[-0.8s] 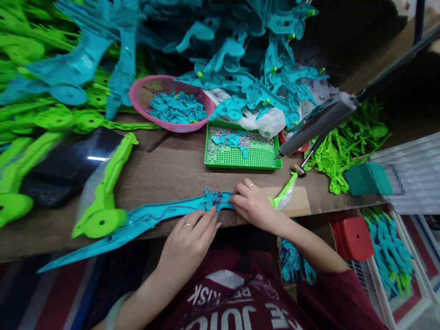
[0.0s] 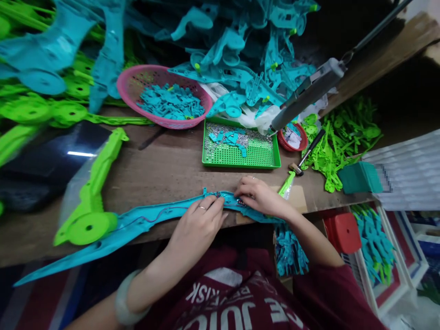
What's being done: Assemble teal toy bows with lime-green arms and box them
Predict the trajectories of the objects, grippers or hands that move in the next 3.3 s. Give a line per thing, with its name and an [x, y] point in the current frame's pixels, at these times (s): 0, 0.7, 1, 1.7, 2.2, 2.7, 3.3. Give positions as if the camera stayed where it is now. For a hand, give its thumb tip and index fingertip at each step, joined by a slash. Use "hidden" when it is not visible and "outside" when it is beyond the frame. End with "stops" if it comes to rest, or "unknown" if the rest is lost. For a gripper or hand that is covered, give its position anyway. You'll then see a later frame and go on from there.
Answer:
left hand: [223, 212]/[226, 207] [221, 220]/[226, 207] [221, 221]/[226, 211] [221, 215]/[226, 203] [219, 223]/[226, 211] [216, 225]/[218, 214] [219, 224]/[217, 214]
right hand: [240, 196]/[234, 201] [240, 211]/[232, 209] [246, 208]/[242, 209] [237, 206]/[230, 199] [237, 205]/[233, 204] [225, 207]/[216, 206] [214, 201]/[213, 204]

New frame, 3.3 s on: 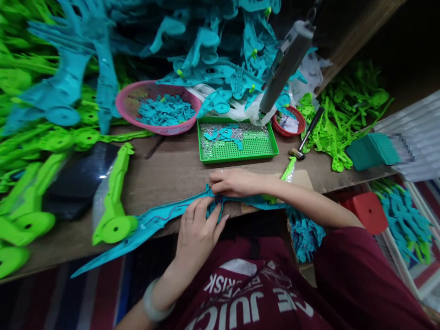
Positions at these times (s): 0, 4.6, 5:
left hand: [223, 214]/[221, 206] [225, 215]/[229, 206] [237, 214]/[233, 203]

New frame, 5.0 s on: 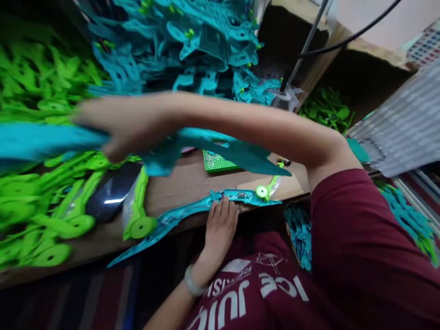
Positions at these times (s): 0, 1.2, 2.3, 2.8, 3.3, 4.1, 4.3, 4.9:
teal bow cover half: [155, 151] [250, 185] [283, 184] [274, 193] [269, 189] [262, 194] [259, 194] [259, 187]
left hand: [237, 210]/[234, 202] [163, 159]/[171, 160] [222, 154]/[215, 154] [222, 162]/[215, 164] [218, 162]/[216, 161] [211, 165]/[212, 169] [208, 167]/[211, 171] [192, 189]/[189, 181]
right hand: [154, 101]/[167, 114] [229, 196]/[216, 182] [259, 179]/[253, 172] [253, 188]/[243, 183] [251, 185]/[243, 181] [245, 190]/[239, 184] [244, 192]/[238, 183] [230, 184]/[227, 174]

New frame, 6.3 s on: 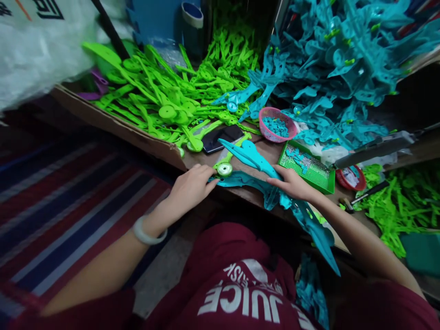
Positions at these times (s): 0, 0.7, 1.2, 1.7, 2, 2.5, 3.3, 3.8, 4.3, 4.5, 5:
teal bow cover half: [284, 186] [283, 186] [293, 193] [294, 195] [293, 194] [292, 194] [287, 200] [284, 198] [274, 196] [272, 196] [271, 191]
lime-green bow arm: [230, 156] [223, 159] [236, 148] stops
left hand: [216, 180]/[215, 178] [216, 174]/[214, 169] [235, 152]/[230, 151] [253, 150]/[245, 150] [249, 149]/[243, 152] [247, 151]/[243, 154] [240, 160]/[238, 159] [239, 157]/[236, 158] [203, 175]/[199, 165] [205, 180]/[198, 168] [212, 186]/[201, 169]
right hand: [265, 178]/[264, 175] [264, 178]/[261, 175] [275, 179]/[262, 177] [276, 182]/[266, 176] [276, 182]/[265, 177] [273, 183]/[264, 177] [263, 187]/[260, 185] [260, 184]/[258, 183] [254, 186]/[256, 184] [251, 188]/[256, 184] [252, 182]/[252, 171]

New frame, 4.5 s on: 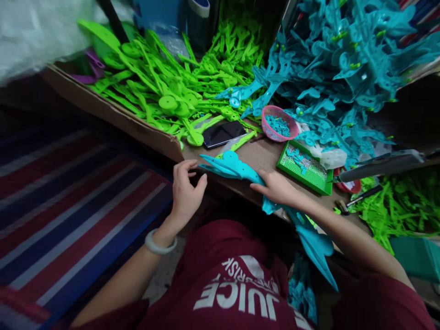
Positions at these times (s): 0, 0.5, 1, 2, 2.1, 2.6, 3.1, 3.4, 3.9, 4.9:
teal bow cover half: [271, 195] [270, 190] [270, 189] [276, 189] [277, 190] [280, 194] [288, 196] [299, 198] [290, 194] [307, 199]
lime-green bow arm: [313, 222] [313, 222] [313, 222] [313, 222] [313, 222] [343, 215] [334, 214] [334, 212] [330, 218] [322, 216]
left hand: [205, 176]/[198, 163] [211, 183]/[201, 164] [212, 183]/[202, 165] [271, 201]/[287, 190] [272, 202]/[288, 190] [269, 206]/[286, 195] [305, 229]/[319, 223] [304, 228]/[320, 224] [305, 230]/[318, 230] unknown
right hand: [251, 186]/[255, 182] [252, 181]/[252, 169] [250, 180]/[251, 168] [293, 229]/[302, 208] [298, 228]/[306, 208] [316, 239]/[321, 220] [333, 229]/[324, 218] [334, 232]/[330, 219] [317, 234]/[313, 219] [313, 234]/[309, 222]

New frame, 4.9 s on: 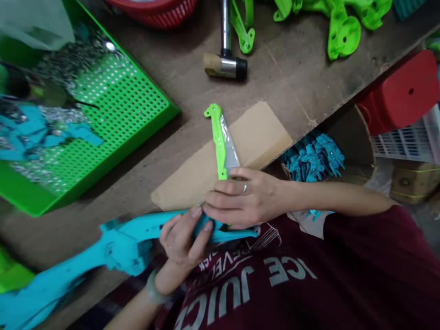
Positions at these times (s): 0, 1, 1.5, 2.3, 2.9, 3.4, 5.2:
teal bow cover half: [125, 246] [129, 244] [129, 248] [104, 260] [142, 234] [147, 233] [166, 220]
lime-green bow arm: [222, 149] [204, 147] [205, 147] [233, 161] stops
right hand: [225, 220]/[208, 208] [214, 218]/[199, 208] [239, 217]/[207, 202] unknown

